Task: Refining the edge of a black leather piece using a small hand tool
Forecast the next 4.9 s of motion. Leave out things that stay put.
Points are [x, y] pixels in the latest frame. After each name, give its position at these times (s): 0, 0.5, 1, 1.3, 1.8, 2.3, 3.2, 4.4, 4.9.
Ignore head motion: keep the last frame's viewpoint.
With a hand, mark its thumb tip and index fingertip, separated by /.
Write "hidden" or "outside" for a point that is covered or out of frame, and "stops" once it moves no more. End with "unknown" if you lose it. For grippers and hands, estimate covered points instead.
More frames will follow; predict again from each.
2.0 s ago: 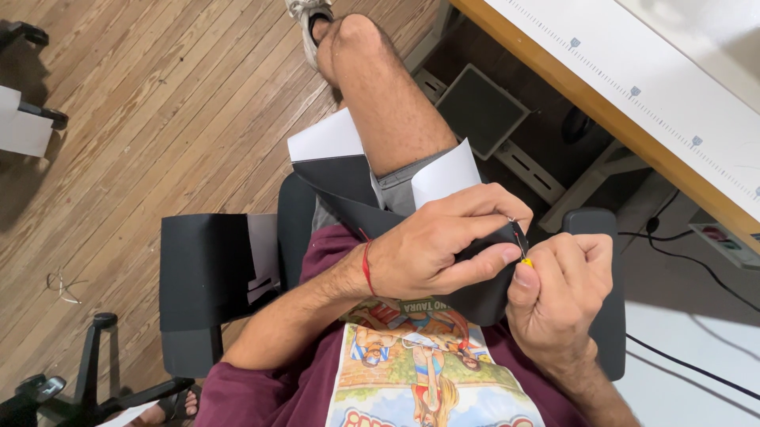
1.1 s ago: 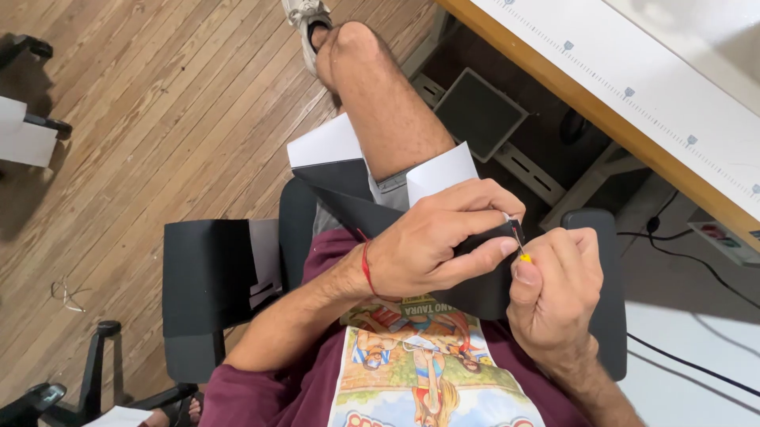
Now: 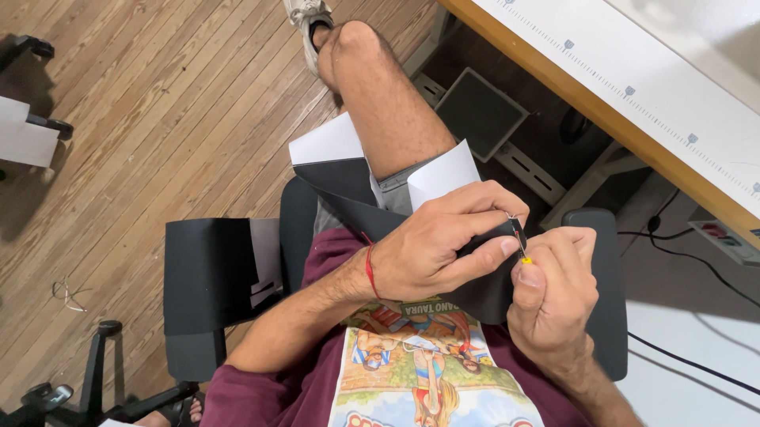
black and white stitched leather strip: [378, 216] [372, 212] [374, 212] [377, 212] [379, 211] [386, 210] [395, 215] [445, 222] [353, 201]
yellow-handled seam ripper: [526, 260] [533, 255] [531, 263] [530, 260] [531, 261] [580, 255] [597, 206] [602, 211] [495, 145]
left hand: [510, 242]/[512, 240] [520, 247]/[509, 237] [514, 233]/[505, 229] [520, 237]/[511, 234] [523, 243]/[516, 237] [528, 254]/[512, 248] [509, 234]/[516, 237] [416, 200]/[425, 191] [298, 146]/[318, 136]
right hand: [535, 268]/[522, 288] [547, 265]/[528, 283] [542, 272]/[522, 290] [540, 267]/[523, 289] [540, 270]/[524, 284] [591, 265]/[545, 291] [531, 232]/[577, 229] [499, 230]/[575, 221] [460, 241]/[477, 166]

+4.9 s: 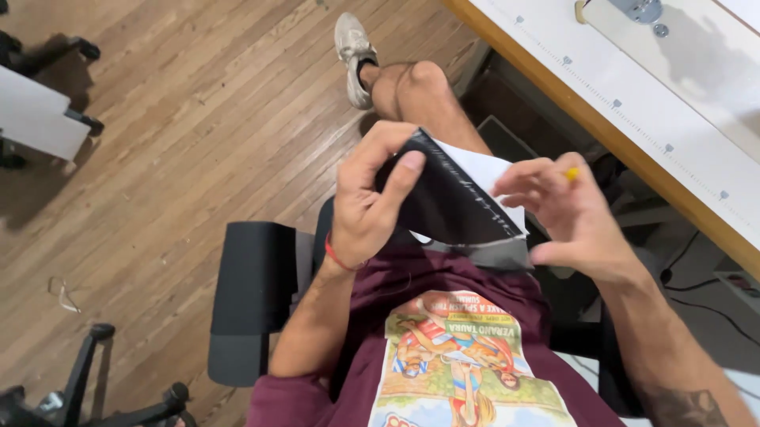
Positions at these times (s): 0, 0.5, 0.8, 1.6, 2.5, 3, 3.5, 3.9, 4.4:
black and white stitched leather strip: [451, 208] [436, 164] [474, 176] [471, 154] [561, 78] [516, 200] [463, 246] [461, 257] [515, 270]
yellow-handled seam ripper: [572, 174] [590, 146] [640, 148] [600, 153] hidden hidden hidden [536, 172] [610, 201]
left hand: [412, 153]/[425, 148] [382, 142]/[393, 138] [422, 153]/[428, 140] [421, 126]/[421, 120] [416, 143]/[406, 124] [414, 215]/[402, 196] [421, 207]/[433, 210] [471, 230]/[437, 182] [501, 228]/[487, 215]
right hand: [532, 258]/[549, 192] [499, 184]/[560, 162] [541, 175]/[605, 163] [512, 196]/[573, 170] unknown

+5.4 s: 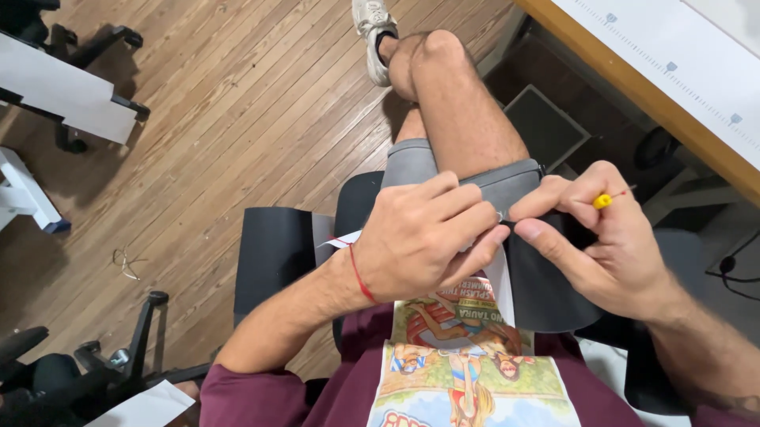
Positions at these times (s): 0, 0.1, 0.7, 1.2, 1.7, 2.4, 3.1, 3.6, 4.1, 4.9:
black and white stitched leather strip: [534, 285] [533, 284] [552, 296] [517, 242] [519, 232] [524, 225] [522, 201] [514, 281] [533, 295] [511, 224]
yellow-handled seam ripper: [603, 202] [601, 211] [577, 169] [579, 251] [533, 292] [529, 285] [541, 253] [591, 206] [609, 186] [529, 278]
left hand: [507, 224]/[474, 232] [501, 228]/[479, 230] [508, 266]/[510, 275] [474, 236]/[483, 247] [496, 258]/[492, 252] [500, 257]/[494, 254] [503, 246]/[499, 243] [485, 242]/[475, 257] [493, 256]/[498, 270] [488, 252]/[489, 252]
right hand: [527, 224]/[586, 223] [528, 231]/[581, 228] [515, 247]/[557, 203] [588, 260]/[560, 269] [529, 292]/[561, 318] [531, 291]/[556, 316] [549, 256]/[534, 295] [519, 240]/[579, 236] [535, 229]/[581, 213] [528, 277]/[563, 298]

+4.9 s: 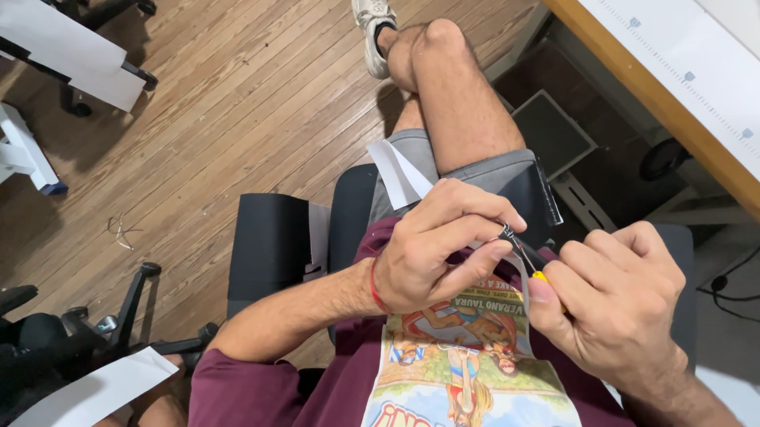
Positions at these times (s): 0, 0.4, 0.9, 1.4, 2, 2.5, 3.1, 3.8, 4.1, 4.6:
black and white stitched leather strip: [528, 219] [534, 206] [529, 288] [526, 282] [551, 296] [551, 242] [542, 228] [537, 202] stops
yellow-handled seam ripper: [538, 276] [531, 257] [609, 208] [636, 210] [650, 199] [626, 241] [543, 281] [526, 254] stops
left hand: [502, 245]/[502, 246] [514, 249]/[511, 252] [505, 245]/[496, 255] [529, 246]/[506, 243] [526, 265]/[515, 270] [512, 237]/[496, 240] [518, 253]/[498, 248] [515, 233]/[504, 233] [514, 228]/[508, 229] [511, 230]/[505, 236]
right hand: [539, 275]/[569, 299] [524, 261]/[555, 287] [530, 243]/[598, 236] [540, 241]/[608, 234] [554, 256]/[618, 235] [625, 254]/[602, 252] [540, 282]/[571, 299] [525, 267]/[535, 267] [528, 263]/[536, 265] [526, 268]/[542, 271]

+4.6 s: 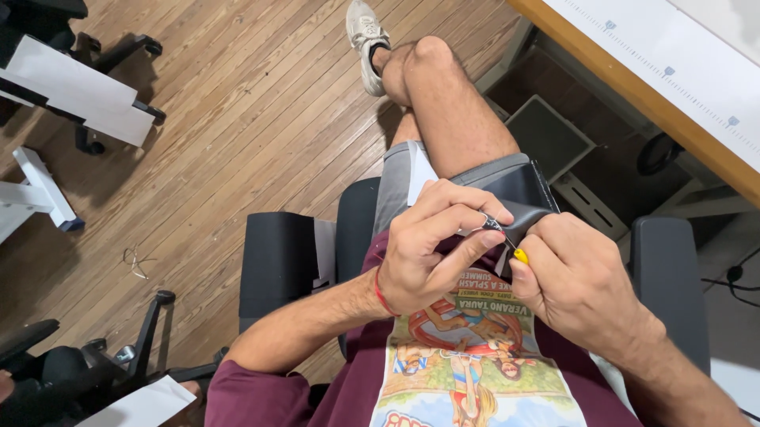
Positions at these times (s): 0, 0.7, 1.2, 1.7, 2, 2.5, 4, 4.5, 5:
black and white stitched leather strip: [520, 204] [535, 236] [520, 292] [521, 301] [516, 297] [498, 305] [363, 346] [381, 352] [374, 340]
yellow-handled seam ripper: [520, 255] [594, 225] [602, 199] [604, 209] [589, 203] [547, 167] [456, 342] [436, 327] [417, 317]
left hand: [496, 232]/[492, 238] [506, 239]/[492, 241] [504, 253]/[503, 259] [509, 261]/[495, 267] [502, 263]/[487, 270] [464, 292]/[449, 311] [319, 343]/[336, 325] [348, 376]/[350, 341] [353, 364]/[347, 341]
right hand: [517, 268]/[536, 270] [596, 231]/[566, 256] [536, 250]/[578, 237] [535, 253]/[586, 242] [530, 254]/[572, 240] [503, 254]/[532, 211] [454, 374]/[501, 343] [441, 353]/[484, 321] [419, 346]/[462, 311]

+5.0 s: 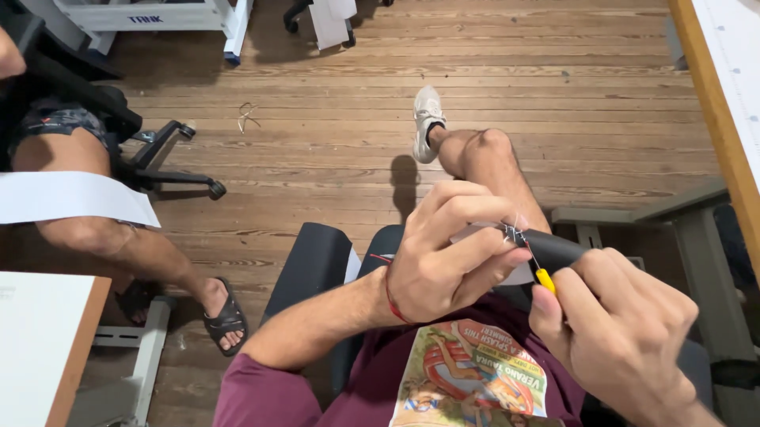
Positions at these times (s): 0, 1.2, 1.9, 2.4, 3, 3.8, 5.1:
black and white stitched leather strip: [546, 251] [526, 290] [552, 289] [545, 262] [542, 253] [556, 329] [587, 290]
yellow-handled seam ripper: [544, 280] [617, 192] [662, 215] [706, 236] outside [611, 242] [587, 330]
left hand: [523, 252]/[511, 243] [534, 247]/[504, 254] [556, 269]/[561, 279] [542, 291]/[530, 235] [521, 230]/[508, 228] [529, 268]/[491, 272] [545, 278]/[516, 285]
right hand: [544, 292]/[573, 307] [555, 233]/[598, 214] [591, 241]/[612, 245] [589, 241]/[660, 244] [604, 250]/[721, 231] [537, 286]/[598, 262] [590, 342]/[628, 376]

